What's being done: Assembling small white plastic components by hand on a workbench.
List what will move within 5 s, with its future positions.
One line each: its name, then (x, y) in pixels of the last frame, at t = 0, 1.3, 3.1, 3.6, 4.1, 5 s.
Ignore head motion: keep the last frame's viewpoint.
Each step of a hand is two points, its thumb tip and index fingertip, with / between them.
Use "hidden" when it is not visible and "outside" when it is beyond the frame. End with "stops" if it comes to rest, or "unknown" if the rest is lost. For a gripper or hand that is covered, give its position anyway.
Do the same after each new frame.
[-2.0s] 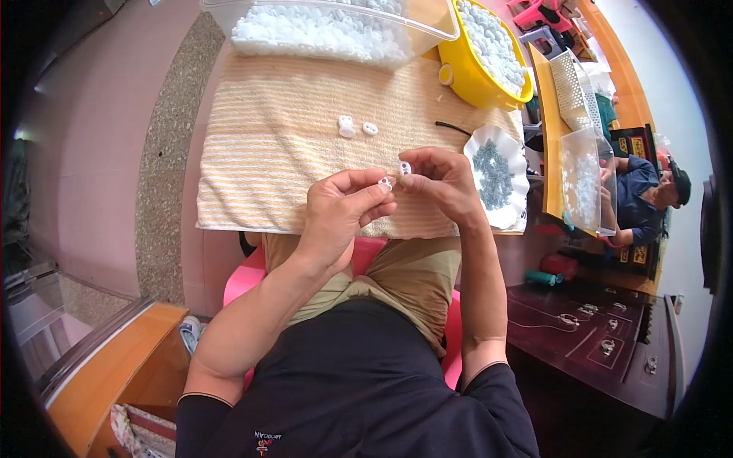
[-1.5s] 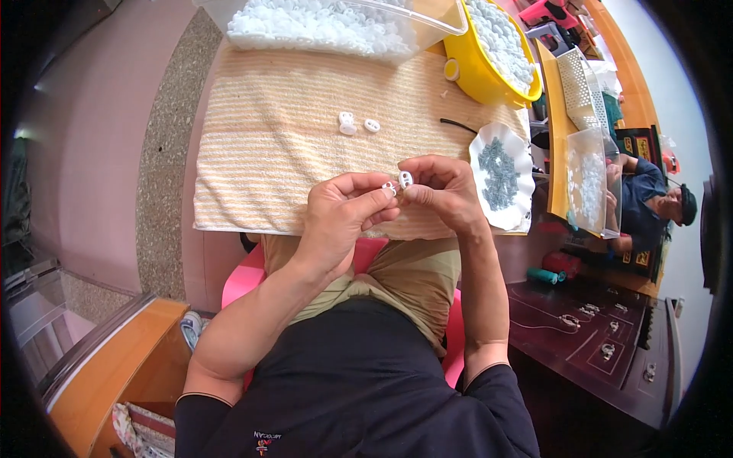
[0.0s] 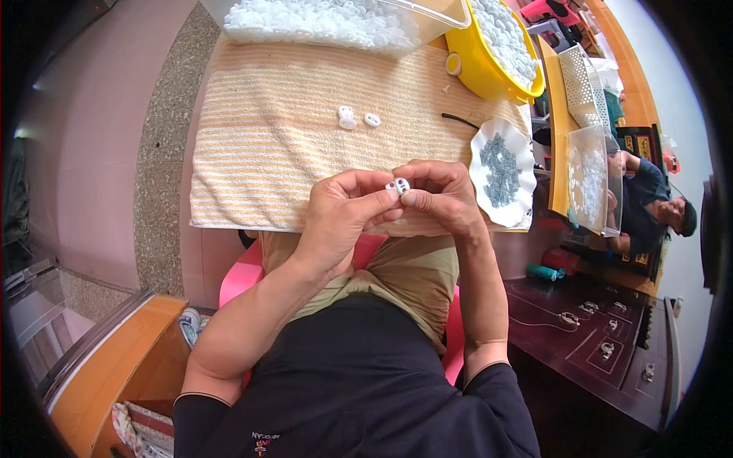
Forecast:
white two-hole plastic housing: (402, 185) (402, 187) (407, 200) (410, 186) (510, 100) hidden
left hand: (391, 191)/(393, 182) (392, 190)/(394, 184) (403, 199)/(394, 204) (399, 187)/(397, 190) (397, 179)/(408, 178) (397, 179)/(404, 178)

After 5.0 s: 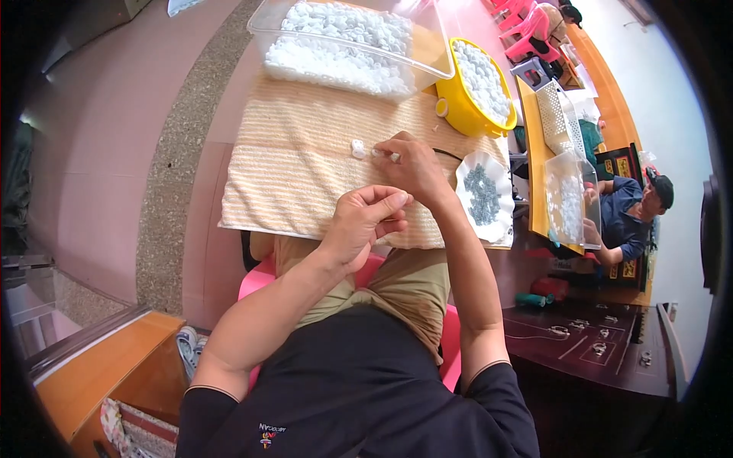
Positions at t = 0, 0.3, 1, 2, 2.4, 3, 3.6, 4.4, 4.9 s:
white two-hole plastic housing: (379, 152) (377, 154) hidden hidden hidden (391, 165) stops
white two-hole plastic housing: (357, 145) (357, 145) (357, 145) (355, 146) (363, 148) (375, 150) stops
right hand: (383, 159)/(384, 148) (379, 159)/(380, 147) (382, 156)/(378, 143) (361, 147)/(361, 141) (375, 150)/(373, 143) (394, 151)/(393, 143) (396, 184)/(399, 176) (403, 188)/(399, 185) (405, 200)/(403, 191)

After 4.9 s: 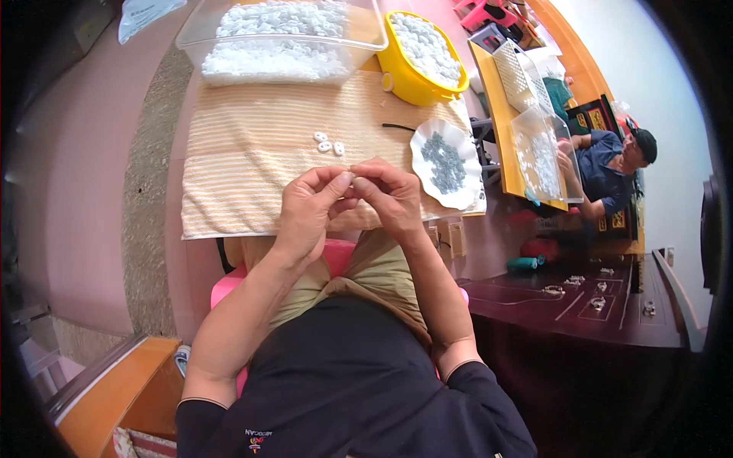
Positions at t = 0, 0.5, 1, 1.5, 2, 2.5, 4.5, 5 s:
tiny metal spring: hidden hidden hidden hidden hidden hidden (399, 192) (374, 200)
left hand: (344, 177)/(349, 174) (342, 179)/(345, 177) (343, 180)/(344, 175) (345, 182)/(346, 178) (344, 182)/(345, 177) (344, 182)/(345, 177) (369, 197)/(368, 190) (371, 199)/(367, 195)
right hand: (357, 180)/(353, 172) (360, 194)/(361, 184) (466, 185)/(466, 175) (469, 183)/(465, 177) (468, 183)/(464, 179) (466, 186)/(467, 184) (403, 199)/(412, 186) (380, 206)/(385, 196)

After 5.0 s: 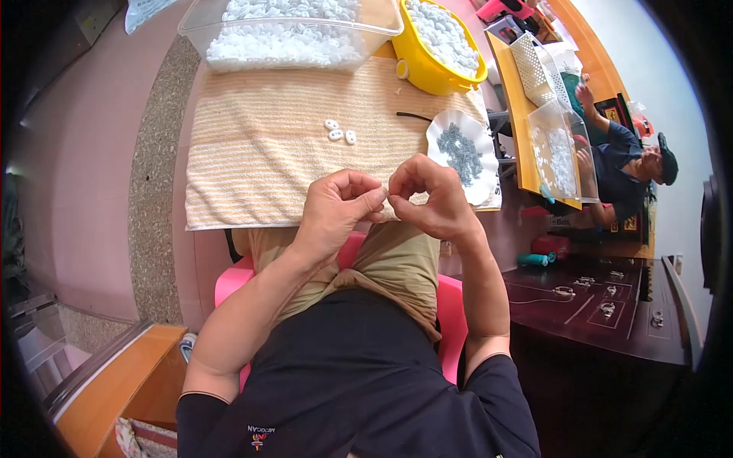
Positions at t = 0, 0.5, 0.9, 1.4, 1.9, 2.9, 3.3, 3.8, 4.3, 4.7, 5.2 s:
tiny metal spring: (387, 192) (375, 182) (371, 178) (370, 178) (370, 178) (372, 176) (373, 179) (368, 181) stops
left hand: (384, 191)/(380, 187) (371, 184)/(369, 180) (365, 176)/(362, 173) (364, 177)/(361, 172) (366, 177)/(361, 174) (365, 178)/(364, 178) (367, 183)/(365, 182) (365, 185)/(364, 181) stops
right hand: (393, 199)/(399, 188) (383, 193)/(381, 184) (375, 187)/(377, 180) (373, 189)/(375, 183) (378, 183)/(372, 187) (378, 182)/(374, 187) (374, 188)/(371, 190) (370, 186)/(370, 186) (368, 184)/(365, 188) (367, 182)/(364, 185) (372, 185)/(373, 180)

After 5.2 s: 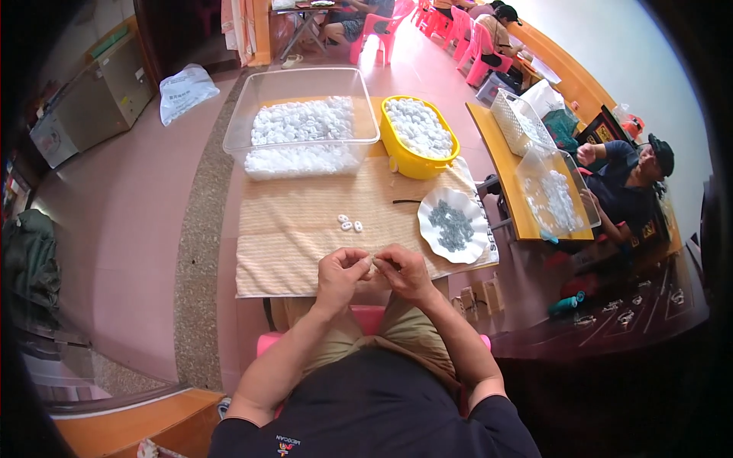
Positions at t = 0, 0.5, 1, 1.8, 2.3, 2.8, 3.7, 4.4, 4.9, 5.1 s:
tiny metal spring: (372, 259) (375, 255) (376, 256) hidden hidden (375, 252) (377, 255) (376, 254) (375, 254) (383, 245)
right hand: (378, 262)/(379, 257) (381, 258)/(376, 260) (381, 259)/(378, 263) (389, 254)/(387, 252) (390, 232)/(390, 231) (379, 250)/(378, 259) (382, 256)/(378, 258) (381, 255)/(377, 258) (379, 259)/(379, 256) (386, 249)/(388, 245)

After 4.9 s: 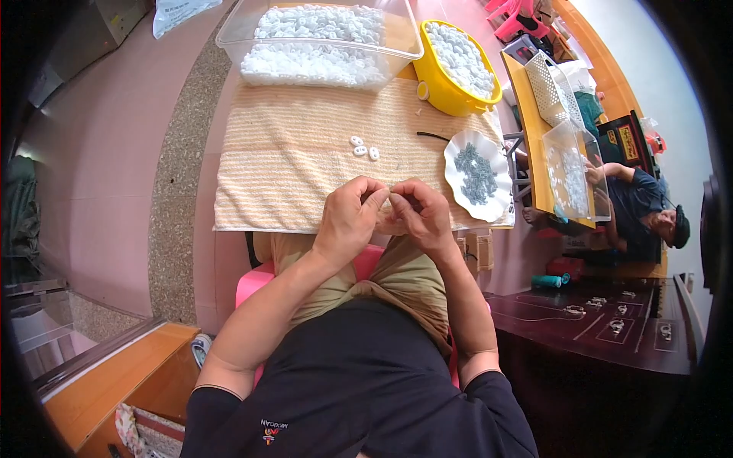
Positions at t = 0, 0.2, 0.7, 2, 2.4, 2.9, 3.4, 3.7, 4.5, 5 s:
tiny metal spring: (389, 191) (400, 182) (397, 170) (396, 195) (395, 198) (395, 199) (395, 201) (394, 201) hidden hidden
right hand: (393, 198)/(393, 194) (403, 188)/(406, 183) (403, 177)/(400, 169) (403, 196)/(399, 194) (402, 199)/(397, 197) (401, 199)/(395, 200) (401, 202)/(396, 203) stops

